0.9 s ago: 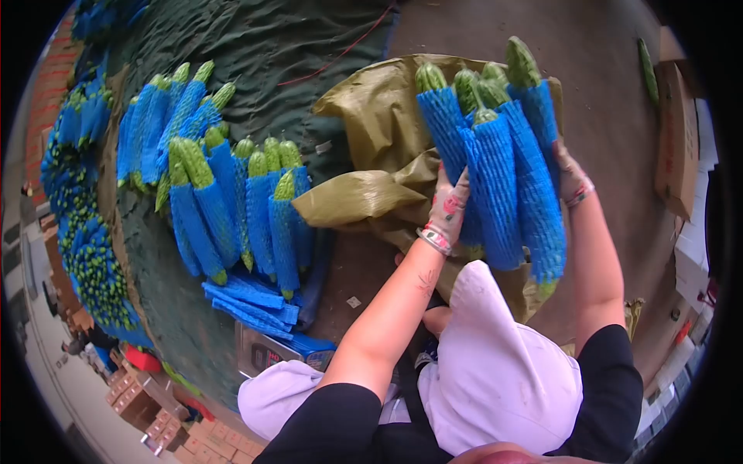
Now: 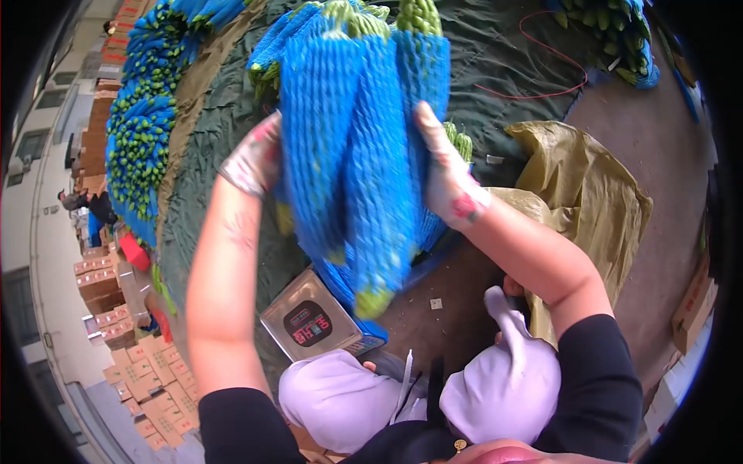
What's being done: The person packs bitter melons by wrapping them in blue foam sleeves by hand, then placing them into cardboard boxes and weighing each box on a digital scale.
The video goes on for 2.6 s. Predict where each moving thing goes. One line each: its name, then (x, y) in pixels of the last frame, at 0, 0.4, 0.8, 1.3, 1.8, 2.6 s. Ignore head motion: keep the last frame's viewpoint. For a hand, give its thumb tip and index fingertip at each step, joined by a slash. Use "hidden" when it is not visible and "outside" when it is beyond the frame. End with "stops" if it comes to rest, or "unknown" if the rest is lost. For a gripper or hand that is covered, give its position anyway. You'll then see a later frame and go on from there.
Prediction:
bunch of bitter melons in blue foam sleeves: (358, 145) (351, 114) (343, 127) (361, 116) stops
olive-green woven sack: (575, 209) (575, 209) (575, 209) (583, 220) (646, 292) hidden
left hand: (290, 100)/(327, 107) (340, 105)/(289, 77) (342, 103)/(290, 73) (383, 172)/(372, 137) (509, 351)/(528, 313) unknown
right hand: (423, 104)/(386, 111) (360, 125)/(379, 124) (397, 212)/(416, 203) (529, 253)/(534, 222) (693, 292)/(692, 277) unknown

